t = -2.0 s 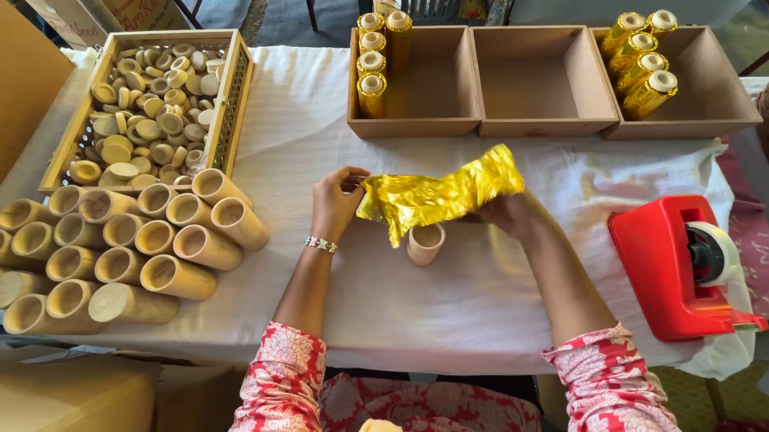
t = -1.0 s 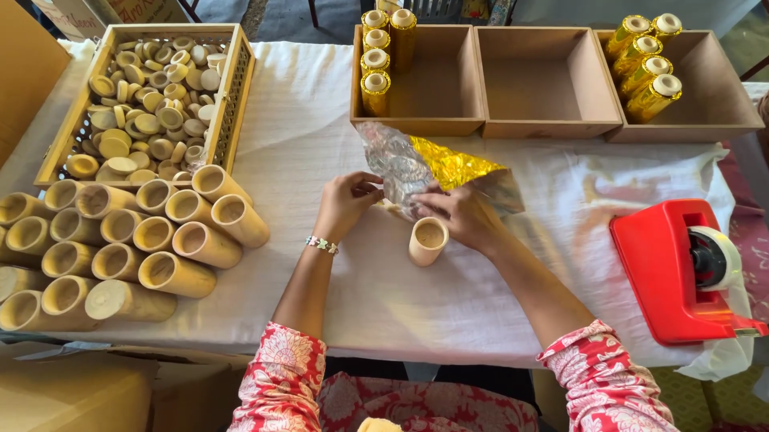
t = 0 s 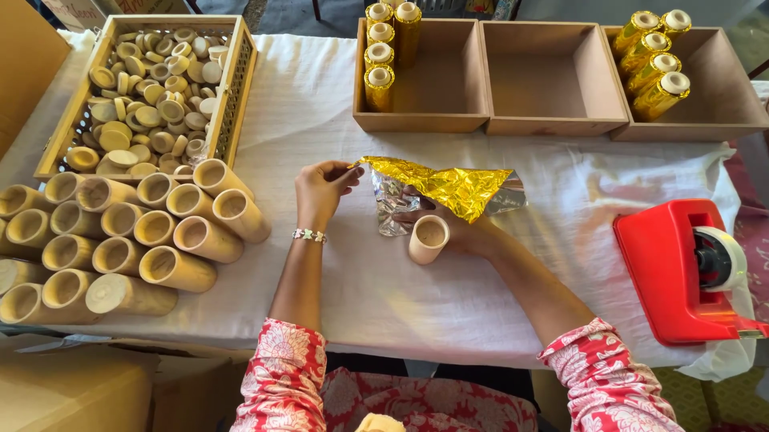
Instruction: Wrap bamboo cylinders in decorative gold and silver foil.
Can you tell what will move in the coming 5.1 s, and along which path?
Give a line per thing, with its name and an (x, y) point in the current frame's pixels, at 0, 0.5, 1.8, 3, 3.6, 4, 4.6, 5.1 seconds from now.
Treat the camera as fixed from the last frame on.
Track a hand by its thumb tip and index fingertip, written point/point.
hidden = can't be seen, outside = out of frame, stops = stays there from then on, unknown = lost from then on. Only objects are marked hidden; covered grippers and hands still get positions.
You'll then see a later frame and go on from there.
gold and silver foil sheet: (440, 192) (436, 188) (434, 202) (438, 193) (448, 179) (443, 194) (447, 219) (443, 230)
bamboo cylinder: (428, 239) (428, 239) (428, 239) (428, 239) (458, 181) (459, 172) (470, 202) (455, 212)
left hand: (356, 168)/(354, 167) (346, 157)/(349, 183) (346, 162)/(346, 166) (408, 224)/(387, 143) (415, 231)/(396, 142) (420, 238)/(405, 149) (394, 208)/(401, 151) (387, 186)/(387, 137)
right hand: (401, 228)/(392, 203) (418, 238)/(394, 223) (452, 232)/(438, 211) (446, 250)/(416, 194) (468, 169)/(472, 154) (470, 169)/(482, 152) (465, 228)/(466, 175) (455, 233)/(446, 186)

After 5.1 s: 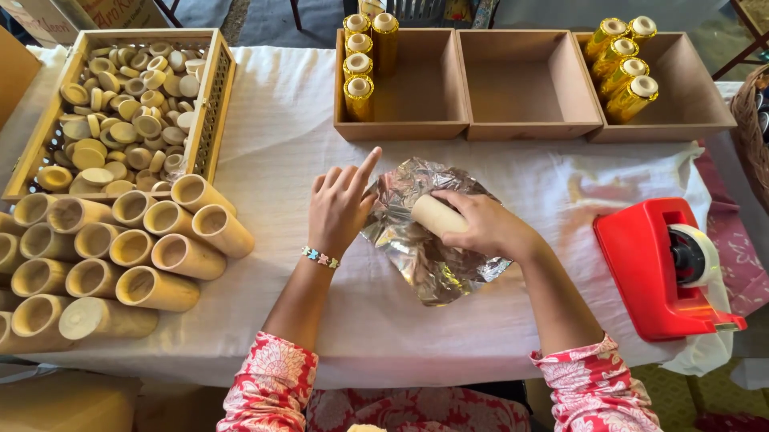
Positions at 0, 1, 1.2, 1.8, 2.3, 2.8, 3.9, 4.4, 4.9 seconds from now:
gold and silver foil sheet: (433, 238) (435, 227) (447, 214) (449, 189) (453, 202) (440, 210) (444, 218) (447, 218) (449, 212)
bamboo cylinder: (443, 220) (447, 202) (447, 210) (423, 247) (421, 256) (421, 256) (410, 264) stops
left hand: (375, 195)/(374, 147) (409, 231)/(411, 171) (410, 232)/(414, 171) (400, 228)/(406, 172) (401, 231)/(407, 176) (400, 224)/(400, 196) (404, 258)/(403, 229) (405, 251)/(405, 222) (401, 262)/(409, 218)
right hand: (444, 240)/(434, 193) (452, 216)/(446, 188) (452, 229)/(452, 194) (437, 265)/(411, 235) (430, 276)/(414, 242) (426, 273)/(414, 239) (414, 295)/(408, 233) (422, 279)/(408, 228) (419, 290)/(410, 230)

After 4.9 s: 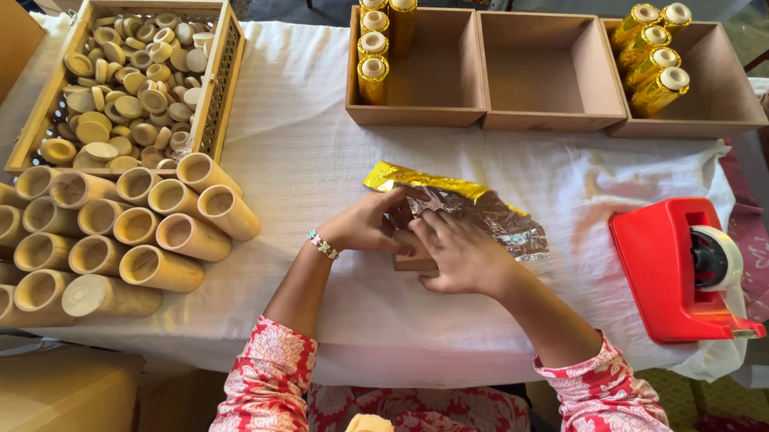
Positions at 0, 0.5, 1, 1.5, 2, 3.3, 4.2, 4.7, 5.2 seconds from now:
gold and silver foil sheet: (459, 204) (461, 204) (459, 204) (462, 203) (465, 174) (462, 198) (459, 220) (456, 215) (461, 208)
bamboo cylinder: (417, 253) (417, 252) (416, 249) (422, 240) (429, 229) (430, 221) hidden hidden hidden
left hand: (408, 253)/(417, 209) (410, 253)/(420, 209) (408, 252)/(412, 216) (411, 266)/(432, 192) (409, 253)/(429, 191) (410, 224)/(415, 191) (409, 226)/(405, 202) (409, 220)/(396, 205) (407, 214)/(403, 192)
right hand: (425, 283)/(418, 221) (425, 280)/(420, 229) (425, 269)/(420, 231) (427, 269)/(421, 220) (450, 252)/(444, 221) (447, 233)/(442, 219) (449, 228)/(449, 221) (454, 217)/(457, 212) (426, 246)/(422, 213)

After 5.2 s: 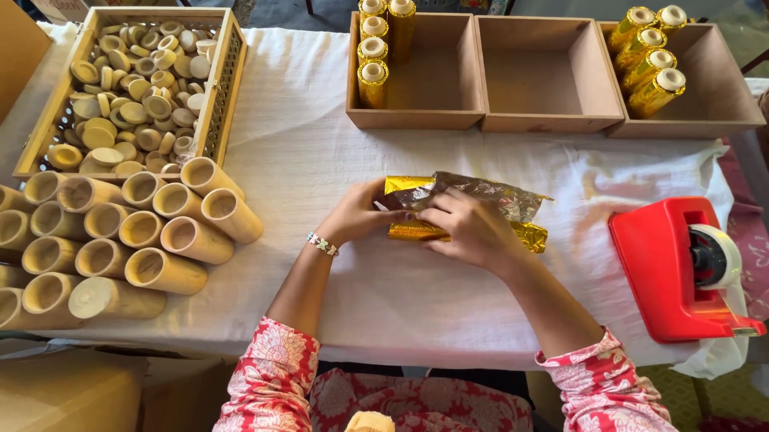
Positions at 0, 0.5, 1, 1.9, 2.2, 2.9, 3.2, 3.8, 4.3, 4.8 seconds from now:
gold and silver foil sheet: (461, 209) (463, 203) (462, 203) (450, 211) (454, 219) (455, 202) (455, 203) (457, 218) (453, 223) (451, 225)
left hand: (408, 215)/(404, 193) (395, 201)/(397, 190) (407, 205)/(408, 191) (402, 241)/(410, 197) (404, 235)/(407, 199) (402, 231)/(405, 200) (404, 240)/(409, 197) (402, 245)/(410, 200) (402, 248)/(410, 206) (402, 245)/(410, 210)
right hand: (427, 247)/(423, 214) (433, 245)/(423, 216) (434, 246)/(427, 215) (436, 248)/(431, 214) (485, 246)/(480, 215) (433, 244)/(432, 212) (435, 241)/(431, 213) (436, 247)/(431, 215) (459, 248)/(476, 228) (433, 253)/(437, 226)

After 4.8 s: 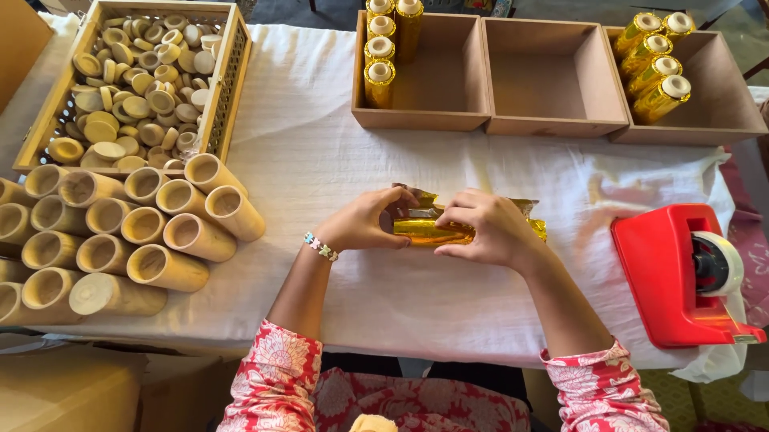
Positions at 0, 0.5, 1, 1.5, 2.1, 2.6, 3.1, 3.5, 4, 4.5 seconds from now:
gold and silver foil sheet: (457, 224) (459, 215) (459, 213) (459, 228) (460, 216) (460, 203) (460, 212) (460, 211) (461, 202) (463, 194)
left hand: (407, 244)/(415, 208) (406, 225)/(410, 186) (407, 228)/(413, 185) (405, 243)/(409, 207) (409, 232)/(410, 190) (406, 218)/(418, 171) (408, 234)/(411, 185) (409, 219)/(411, 182) (410, 209)/(414, 186) (411, 199)/(415, 191)
right hand: (438, 252)/(443, 225) (446, 238)/(444, 210) (447, 236)/(441, 201) (448, 249)/(440, 219) (448, 226)/(446, 202) (443, 215)/(445, 193) (447, 227)/(443, 201) (447, 210)/(447, 194) (445, 207)/(446, 190) (445, 219)/(445, 188)

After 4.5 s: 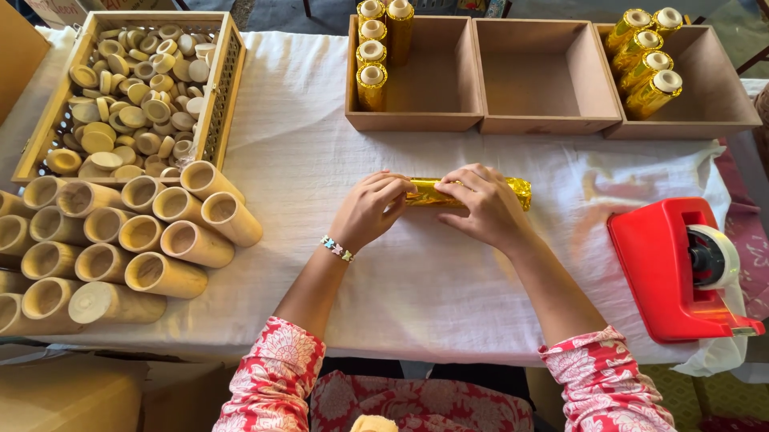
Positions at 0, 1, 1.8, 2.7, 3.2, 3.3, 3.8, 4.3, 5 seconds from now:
gold and silver foil sheet: (457, 192) (456, 205) (457, 205) (458, 206) (456, 207) (456, 207) (451, 206) (469, 203) (463, 204)
left hand: (406, 199)/(408, 191) (414, 226)/(426, 190) (418, 232)/(435, 190) (417, 233)/(433, 188) (415, 234)/(435, 179) (415, 235)/(435, 179) (417, 231)/(433, 186) stops
right hand: (439, 218)/(438, 187) (451, 222)/(443, 196) (453, 220)/(443, 198) (451, 223)/(445, 205) (451, 225)/(446, 205) (451, 225)/(446, 205) (467, 212)/(475, 179) outside (747, 312)/(730, 306)

